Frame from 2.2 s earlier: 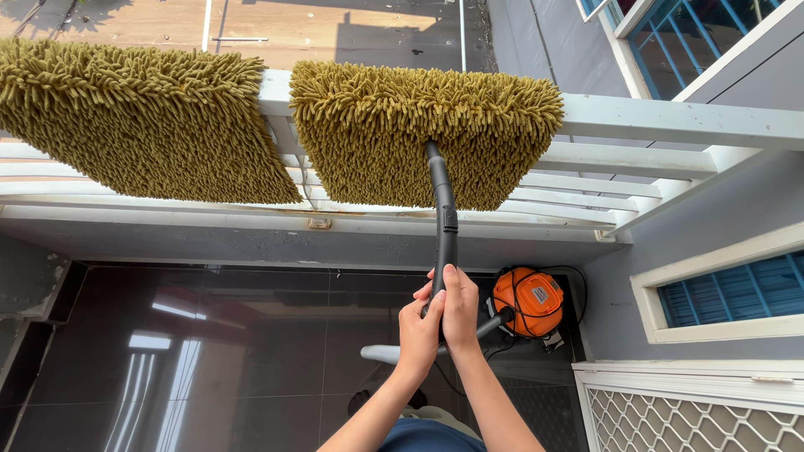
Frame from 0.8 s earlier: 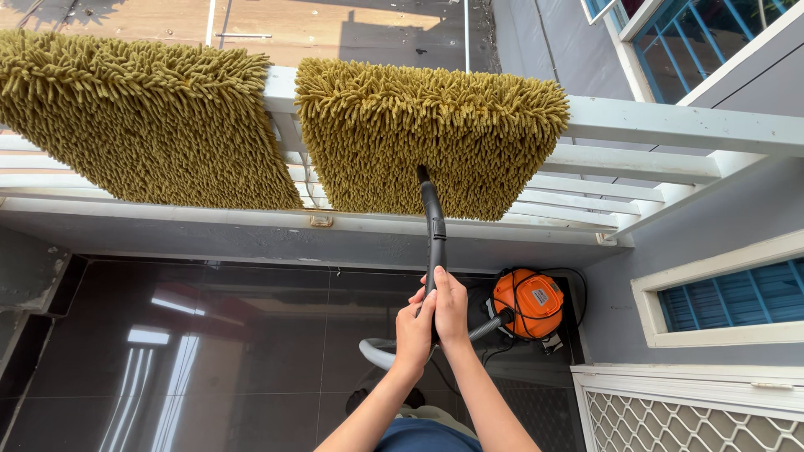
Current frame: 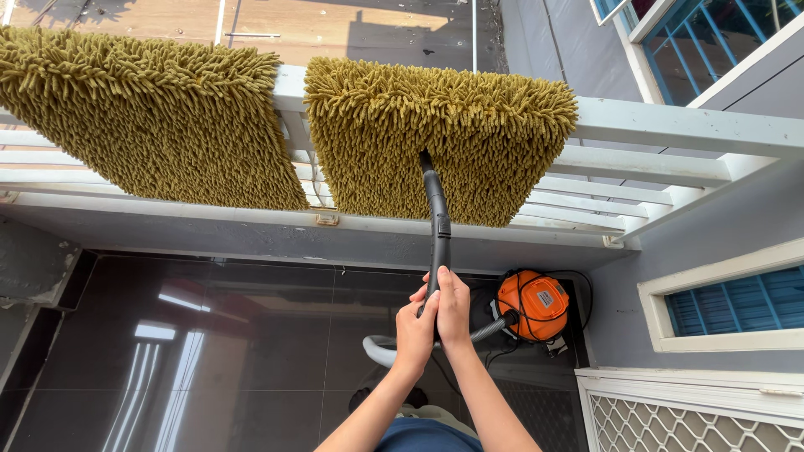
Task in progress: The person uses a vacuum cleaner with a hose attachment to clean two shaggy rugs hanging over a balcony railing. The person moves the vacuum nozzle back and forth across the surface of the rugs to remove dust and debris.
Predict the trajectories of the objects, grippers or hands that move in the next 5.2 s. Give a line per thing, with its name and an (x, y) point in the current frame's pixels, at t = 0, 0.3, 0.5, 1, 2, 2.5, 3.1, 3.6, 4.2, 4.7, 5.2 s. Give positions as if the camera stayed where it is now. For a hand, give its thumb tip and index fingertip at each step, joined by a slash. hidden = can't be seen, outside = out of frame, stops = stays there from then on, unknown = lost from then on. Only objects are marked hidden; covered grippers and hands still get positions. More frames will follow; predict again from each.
black vacuum wand with gray hose: (441, 226) (437, 232) (436, 233) (445, 220) (434, 226) (434, 214) (427, 222) (431, 213) (422, 223) (423, 223) (414, 230)
left hand: (437, 293)/(442, 318) (433, 293)/(442, 317) (432, 296)/(440, 321) (439, 295)/(445, 293) (429, 295)/(436, 318) (430, 291)/(438, 295) (423, 288)/(433, 306) (426, 287)/(432, 309) (419, 291)/(427, 312) (421, 292)/(430, 309) (412, 294)/(425, 314)
right hand: (445, 268)/(426, 282) (443, 269)/(425, 283) (441, 271)/(423, 284) (449, 267)/(428, 279) (439, 268)/(420, 282) (439, 263)/(419, 275) (432, 264)/(415, 277) (435, 260)/(415, 273) (427, 265)/(410, 279) (428, 266)/(409, 279) (421, 268)/(404, 284)

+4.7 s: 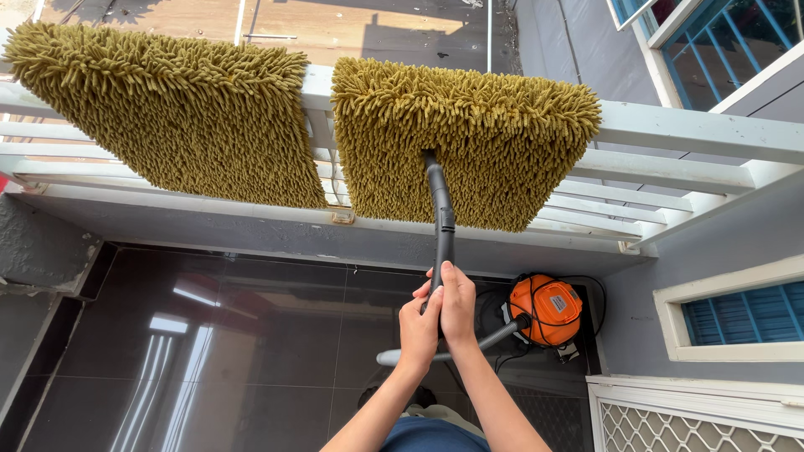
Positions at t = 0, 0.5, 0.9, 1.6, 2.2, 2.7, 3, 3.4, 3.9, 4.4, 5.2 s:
black vacuum wand with gray hose: (445, 221) (435, 228) (444, 213) (438, 212) (426, 220) (424, 219) (429, 212) (422, 219) (417, 221) (418, 217) (402, 224)
left hand: (441, 290)/(449, 307) (432, 292)/(443, 312) (437, 287)/(445, 307) (429, 286)/(444, 306) (419, 288)/(435, 314) (416, 287)/(428, 316) (421, 285)/(432, 313) (417, 286)/(429, 314) (413, 286)/(428, 311) (430, 294)/(430, 296) (423, 305)/(411, 307)
right hand: (449, 264)/(430, 277) (441, 266)/(423, 281) (447, 261)/(427, 274) (444, 263)/(424, 276) (426, 229)/(424, 212) (419, 227)/(433, 201) (425, 221)/(436, 192) (419, 225)/(431, 198) (414, 227)/(424, 203) (416, 236)/(425, 206) (387, 238)/(410, 205)

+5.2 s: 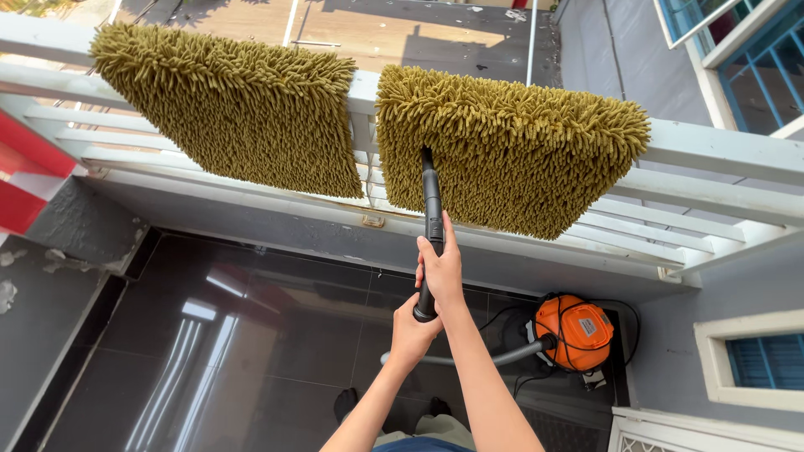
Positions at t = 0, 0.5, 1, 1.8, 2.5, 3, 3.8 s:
black vacuum wand with gray hose: (435, 227) (419, 229) (413, 222) (404, 223) (399, 220) (396, 216) (387, 214)
left hand: (447, 310)/(435, 310) (426, 313)/(412, 316) (420, 309)/(405, 314) (414, 309)/(399, 315) (411, 305)/(396, 311) (408, 302)/(393, 309) (402, 295)/(388, 304)
right hand: (419, 239)/(444, 210) (401, 241)/(431, 213) (394, 233)/(427, 201) (387, 235)/(416, 203) (381, 232)/(409, 199) (377, 228)/(406, 195) (370, 225)/(397, 193)

